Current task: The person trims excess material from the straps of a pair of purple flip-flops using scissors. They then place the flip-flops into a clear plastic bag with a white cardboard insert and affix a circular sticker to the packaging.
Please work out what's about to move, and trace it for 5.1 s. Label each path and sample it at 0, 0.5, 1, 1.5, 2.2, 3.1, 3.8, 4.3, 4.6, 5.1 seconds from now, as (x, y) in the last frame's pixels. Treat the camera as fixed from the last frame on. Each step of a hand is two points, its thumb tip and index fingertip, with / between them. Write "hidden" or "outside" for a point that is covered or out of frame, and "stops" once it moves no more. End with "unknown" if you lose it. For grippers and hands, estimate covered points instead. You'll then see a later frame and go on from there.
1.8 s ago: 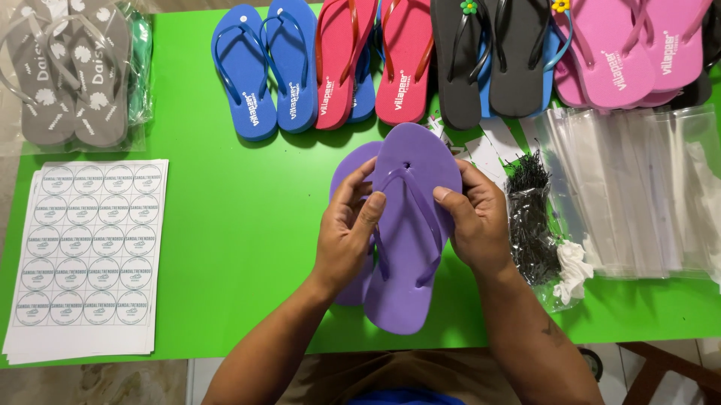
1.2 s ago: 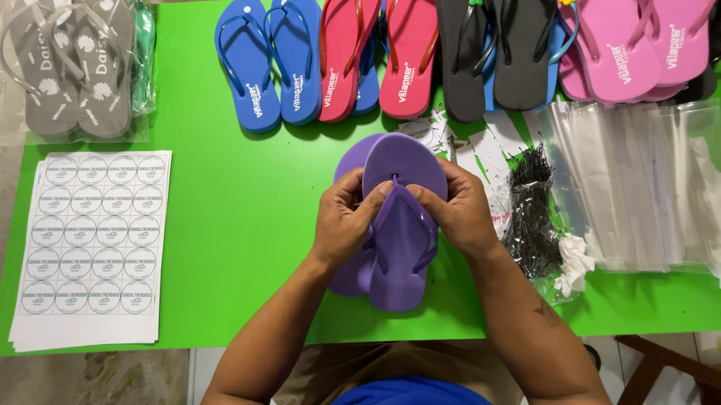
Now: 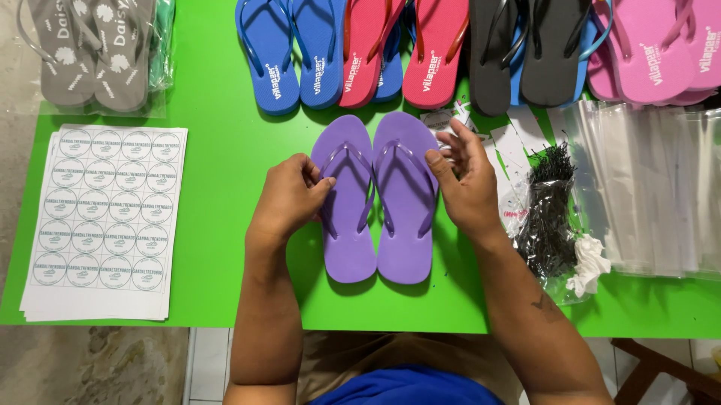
purple flip-flop: (406, 197) (403, 197) (421, 191) (416, 192) (405, 187) (412, 184) stops
purple flip-flop: (346, 198) (346, 201) (364, 198) (357, 198) (350, 189) stops
left hand: (329, 179)/(319, 183) (341, 208)/(303, 173) (385, 287)/(369, 227) (383, 273)/(370, 235) (363, 223)/(363, 197) (358, 193)/(360, 162) (356, 186)/(361, 162) (577, 270)/(556, 205) (581, 269)/(567, 207) (577, 265)/(563, 206)
right hand: (429, 153)/(454, 124) (415, 180)/(431, 147) (394, 263)/(411, 210) (396, 268)/(399, 232) (413, 218)/(404, 197) (400, 182)/(390, 152) (409, 183)/(398, 161) (548, 150)/(546, 141) (541, 149)/(538, 145) (537, 148)/(538, 144)

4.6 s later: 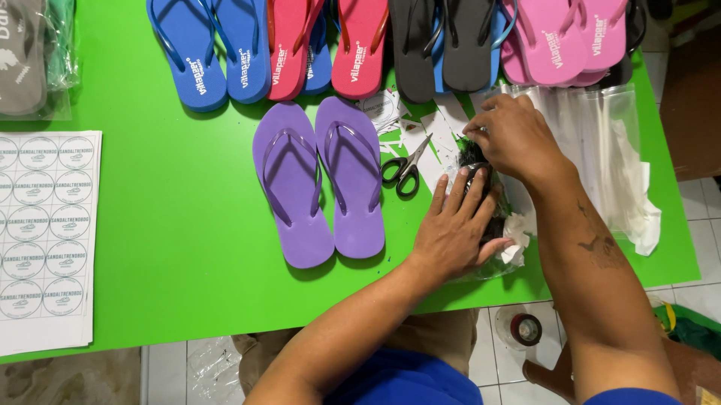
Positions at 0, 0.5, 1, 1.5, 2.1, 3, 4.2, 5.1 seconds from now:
thin black string tag: hidden hidden (459, 96) (448, 118) (493, 38) (360, 131) (383, 128) (362, 135)
left hand: (514, 242)/(499, 186) (512, 239)/(496, 185) (512, 240)/(495, 190) (513, 242)/(495, 192) (521, 236)/(515, 191) (341, 137)/(340, 130) (307, 124)/(301, 120) (330, 173)/(323, 151)
right hand: (474, 135)/(472, 132) (470, 133)/(472, 130) (462, 100)/(467, 99) (448, 120)/(452, 122) (488, 36)/(498, 40) (392, 122)/(392, 122) (439, 106)/(444, 106) (407, 115)/(410, 113)

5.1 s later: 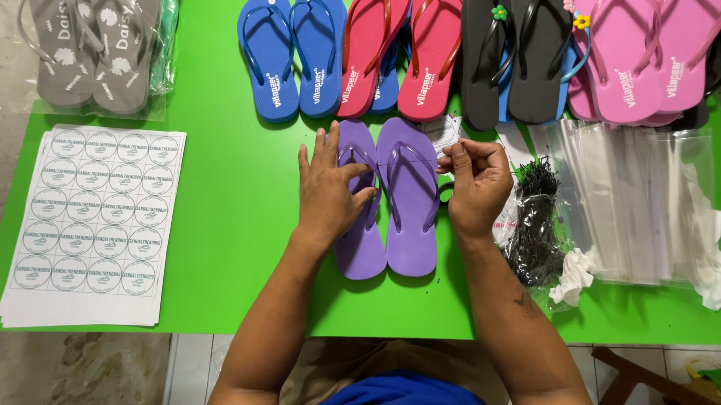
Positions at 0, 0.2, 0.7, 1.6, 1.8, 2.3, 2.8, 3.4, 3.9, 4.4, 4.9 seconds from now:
thin black string tag: (410, 160) (406, 168) (404, 182) (396, 187) (390, 186) (385, 175) (390, 174) stops
left hand: (373, 193)/(369, 171) (373, 192)/(366, 168) (373, 194)/(373, 178) (374, 188)/(372, 181) (375, 184)/(372, 177) (370, 162)/(373, 158) (384, 167)/(381, 161) (384, 167)/(384, 160) (384, 167)/(384, 161) (385, 168)/(385, 162) (388, 169)/(390, 165)
right hand: (458, 144)/(461, 143) (451, 147)/(453, 146) (465, 142)/(467, 143) (445, 144)/(448, 147) (418, 157)/(425, 157) (402, 169)/(402, 167) (400, 168)/(405, 165) (396, 173)/(400, 171) stops

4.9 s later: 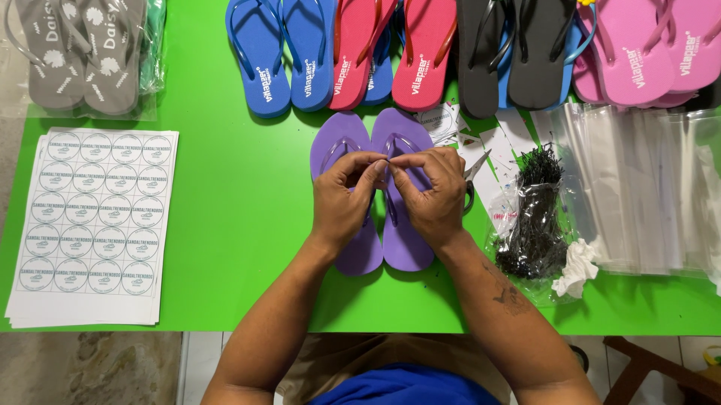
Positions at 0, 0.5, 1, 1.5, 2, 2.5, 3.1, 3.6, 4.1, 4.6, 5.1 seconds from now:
thin black string tag: (388, 164) (389, 165) (389, 167) (388, 169) (388, 170) (386, 171) (380, 167) (382, 169) (386, 167) (383, 187) (383, 189)
left hand: (384, 161)/(386, 156) (384, 160)/(386, 158) (384, 162)/(386, 160) (381, 162)/(384, 164) (381, 164)/(384, 164) (380, 164)/(384, 164) (376, 160)/(379, 159) (378, 164)/(380, 161) (380, 161)/(381, 157) (345, 180)/(322, 177) (346, 200)/(320, 189)
right hand: (392, 165)/(395, 163) (394, 162)/(397, 161) (397, 162)/(399, 164) (394, 163)/(397, 167) (394, 165)/(393, 168) (391, 167)/(392, 171) (386, 164)/(390, 164) (387, 163)/(388, 165) (391, 164)/(394, 165) (415, 159)/(426, 159) (416, 159)/(421, 159)

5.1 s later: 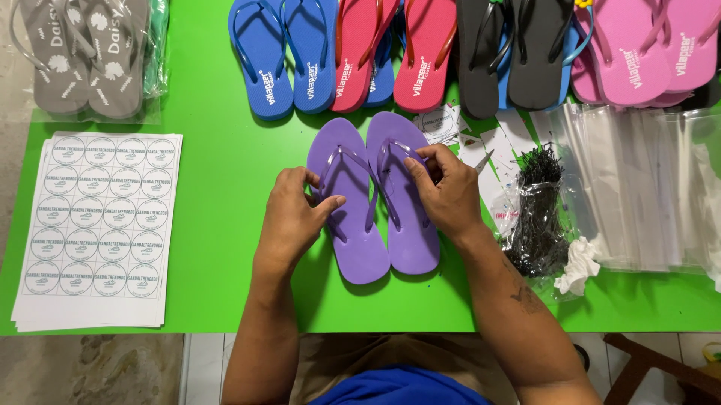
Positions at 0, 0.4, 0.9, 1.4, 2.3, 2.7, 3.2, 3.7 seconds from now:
purple flip-flop: (404, 194) (402, 178) (396, 113) (371, 127) stops
purple flip-flop: (348, 200) (343, 185) (337, 107) (308, 122) stops
thin black string tag: (377, 189) (372, 178) (369, 108) (343, 124) stops
clear plastic bag with white header: hidden hidden hidden hidden (609, 168) (547, 203) (563, 202) (511, 205)
left hand: (341, 200)/(315, 189) (334, 193)/(308, 180) (344, 121)/(315, 86) (429, 184)/(400, 137) (490, 219)/(489, 206) (538, 177)/(529, 181) (520, 190)/(524, 183) (510, 171)/(501, 194)
right hand: (409, 159)/(415, 160) (407, 150)/(412, 148) (401, 84)/(412, 80) (480, 149)/(498, 133) (616, 168)/(621, 178) (553, 196)/(552, 184) (596, 198)/(610, 206) (506, 226)/(501, 211)

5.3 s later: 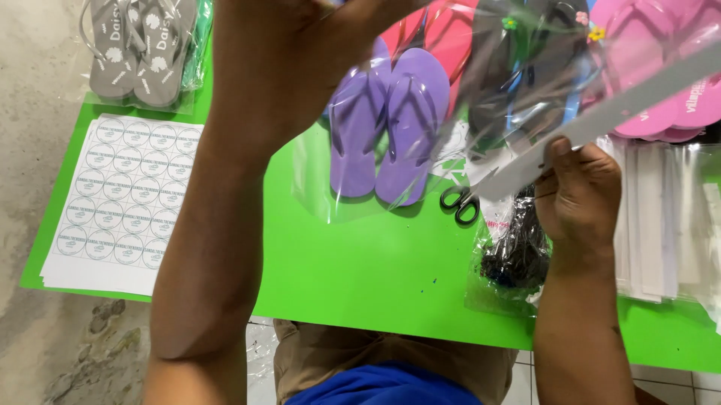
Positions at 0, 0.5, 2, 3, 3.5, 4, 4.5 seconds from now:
clear plastic bag with white header: (496, 118) (379, 147) (279, 212) (281, 202) (280, 196) (280, 202) (271, 210)
right hand: (557, 140)/(545, 137) (481, 157)/(487, 201) (376, 210)/(377, 228) (366, 222)/(360, 223) (343, 238)/(348, 219) (340, 246)/(345, 230) (333, 267)/(348, 227)

